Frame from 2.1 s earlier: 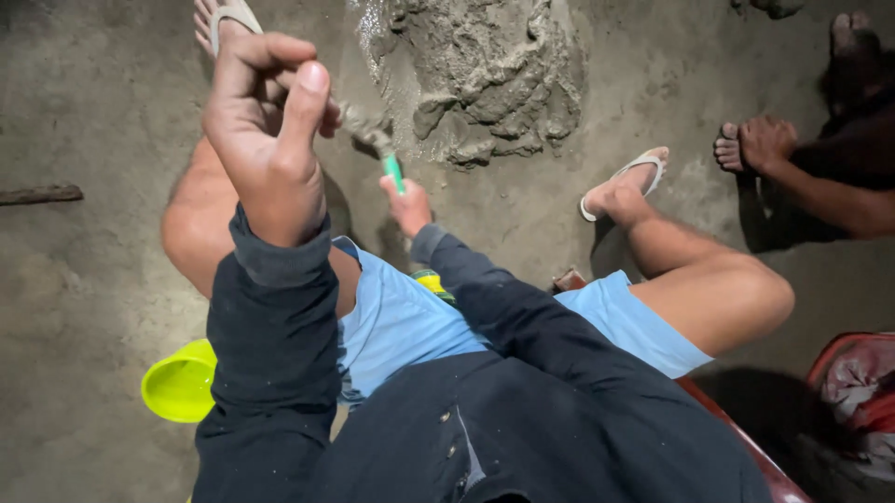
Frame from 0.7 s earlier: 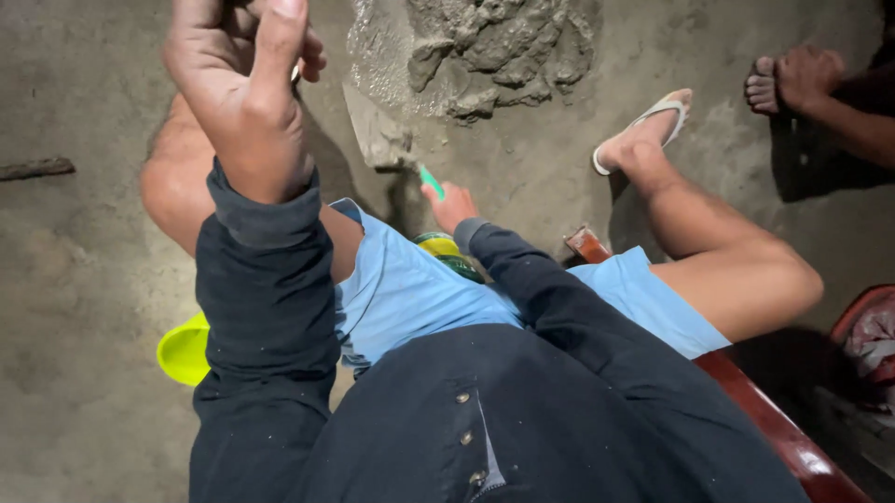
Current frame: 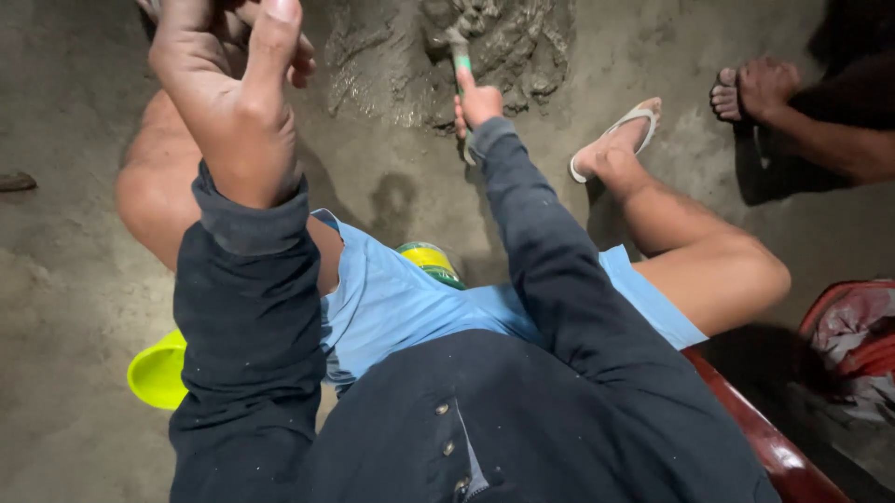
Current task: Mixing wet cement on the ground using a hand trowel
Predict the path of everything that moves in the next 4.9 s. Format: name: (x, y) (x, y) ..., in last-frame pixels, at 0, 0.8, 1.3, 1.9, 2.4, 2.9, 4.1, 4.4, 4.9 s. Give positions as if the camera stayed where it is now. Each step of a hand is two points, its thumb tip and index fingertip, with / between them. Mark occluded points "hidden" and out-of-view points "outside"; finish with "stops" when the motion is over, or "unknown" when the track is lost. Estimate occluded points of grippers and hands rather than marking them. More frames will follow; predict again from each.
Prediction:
green-handled trowel: (460, 53) (559, 144) (553, 74) (468, 84) (513, 164) (497, 71) (447, 71) (454, 52) (482, 110)
left hand: outside/(268, 20) outside (368, 8)/(349, 9) (364, 2)/outside (414, 27)/(397, 22) (415, 53)/(402, 47) (354, 32)/(340, 22) (405, 35)/(390, 22) (413, 21)/(396, 11)
right hand: (460, 69)/(456, 104) (530, 181)/(533, 185) (527, 108)/(533, 110) (467, 148)/(476, 132) (474, 182)/(478, 197) (470, 120)/(473, 126) (398, 77)/(402, 92) (448, 114)/(460, 108) (511, 169)/(515, 155)

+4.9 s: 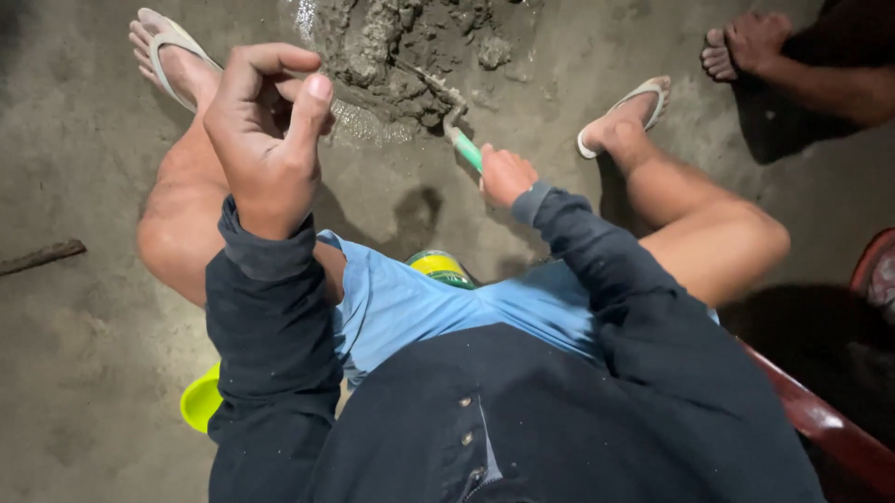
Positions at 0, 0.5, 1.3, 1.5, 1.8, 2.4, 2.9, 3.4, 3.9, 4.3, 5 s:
green-handled trowel: (452, 126) (452, 105) (456, 86) (478, 115) (531, 37) (554, 42) (476, 28) (499, 33) outside outside (440, 87)
left hand: (320, 73)/(306, 67) (313, 65)/(301, 54) (306, 40)/(295, 35) (313, 44)/(305, 38) (314, 51)/(304, 49) (304, 55)/(296, 52) (330, 58)/(326, 48) (358, 61)/(351, 49) (361, 56)/(357, 45) (346, 48)/(342, 37) (355, 53)/(350, 44)
right hand: (488, 176)/(491, 162) (481, 163)/(481, 141) (472, 128)/(476, 131) (505, 169)/(508, 158) (543, 114)/(548, 94) (531, 95)/(539, 89) (489, 97)/(504, 63) (523, 98)/(533, 67) (540, 51)/(550, 37) (501, 37)/(504, 27) (492, 142)/(492, 126)

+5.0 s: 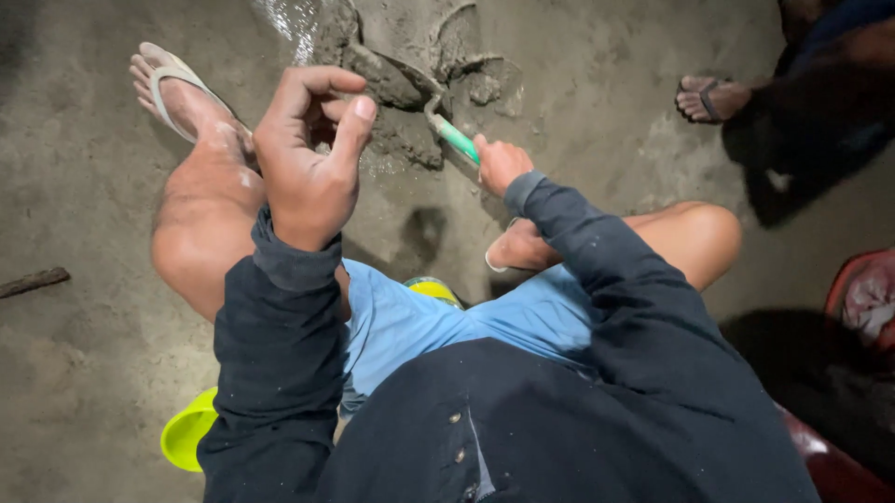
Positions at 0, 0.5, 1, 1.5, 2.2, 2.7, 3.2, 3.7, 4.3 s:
green-handled trowel: (434, 116) (516, 140) (486, 120) (391, 96) (500, 189) (446, 130) (431, 95) (469, 174) (443, 137)
left hand: (361, 98)/(356, 89) (361, 116)/(353, 109) (350, 118)/(342, 112) (317, 104)/(309, 101) (335, 121)/(319, 139) (313, 121)/(304, 127) (293, 118)/(286, 115) (279, 102)/(256, 135) (293, 93)/(283, 150)
right hand: (485, 168)/(484, 153) (501, 193)/(501, 196) (462, 163)/(478, 173) (424, 153)/(427, 143) (469, 214)/(470, 224) (424, 177)/(435, 182) (450, 162)/(457, 137) (516, 201)/(522, 192) (478, 171)/(487, 172)

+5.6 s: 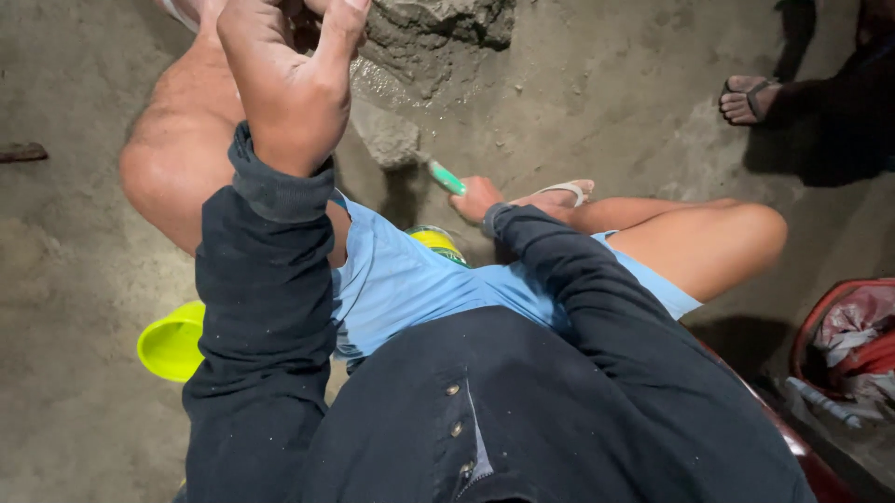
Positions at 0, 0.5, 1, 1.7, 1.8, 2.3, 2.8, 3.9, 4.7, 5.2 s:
green-handled trowel: (420, 158) (417, 72) (469, 53) (375, 131) (373, 107) outside (530, 59) (509, 49) (413, 10) (446, 47)
left hand: outside/(328, 52) outside outside/(290, 35) (255, 5)/(250, 4) (239, 2)/(237, 3) outside outside/(307, 30) outside/(326, 45) outside outside
right hand: (455, 197)/(460, 202) (416, 117)/(433, 133) (460, 79)/(460, 106) (378, 173)/(397, 183) (365, 138)/(384, 150) (386, 22)/(398, 40) (512, 81)/(516, 101) (512, 67)/(499, 110) (418, 35)/(416, 87) (462, 76)/(471, 120)

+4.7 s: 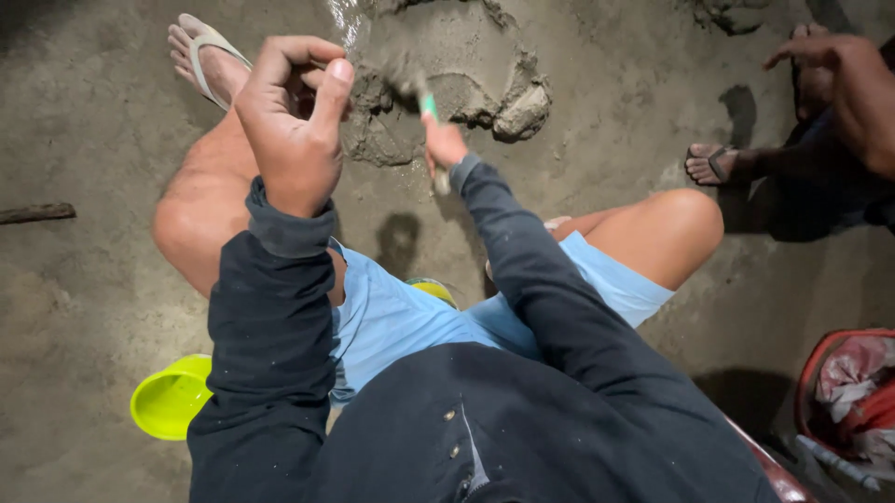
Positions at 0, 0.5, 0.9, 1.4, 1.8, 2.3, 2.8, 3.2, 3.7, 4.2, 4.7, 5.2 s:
green-handled trowel: (422, 92) (451, 121) (539, 44) (549, 0) outside outside (482, 84) (375, 29) (298, 27) (402, 55) (403, 137) (380, 189)
left hand: (341, 60)/(336, 60) (327, 59)/(322, 61) (324, 43)/(322, 46) outside/(286, 3) outside outside (268, 1)/(267, 3) (169, 47)/(171, 50) (54, 96)/(63, 95) (111, 63)/(110, 64) (251, 56)/(242, 97) (199, 94)/(196, 80)
right hand: (426, 112)/(424, 153) (464, 144)/(473, 180) (523, 98)/(541, 101) (568, 43)/(580, 42) outside outside (543, 83)/(538, 82) (368, 89)/(384, 84) (276, 46)/(286, 68) (383, 66)/(385, 80) (395, 175)/(409, 191) (382, 217)/(398, 225)

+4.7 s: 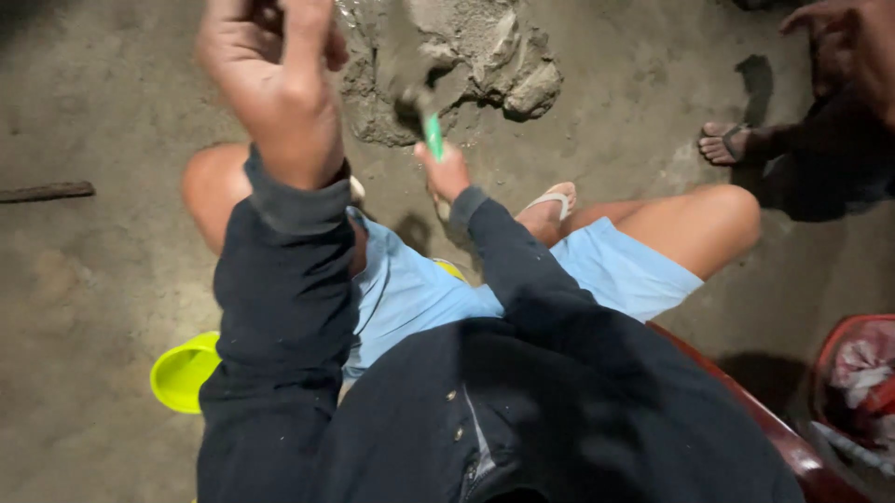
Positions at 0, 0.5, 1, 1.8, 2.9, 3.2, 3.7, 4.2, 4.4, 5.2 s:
green-handled trowel: (425, 108) (399, 164) (458, 97) (377, 100) (557, 149) (531, 132) (493, 111) (535, 158) (498, 160) (514, 62)
left hand: outside/(297, 27) (253, 26)/(249, 13) (280, 14)/(287, 53) (257, 14)/(257, 13) (307, 9)/(304, 12) (283, 20)/(275, 20) outside outside/(383, 13) outside outside
right hand: (417, 147)/(431, 164) (401, 193)/(417, 201) (454, 116)/(456, 135) (366, 131)/(378, 149) (526, 178)/(531, 182) (506, 164)/(511, 166) (486, 166)/(498, 159) (511, 193)/(520, 196) (476, 198)/(480, 194) (531, 127)/(541, 89)

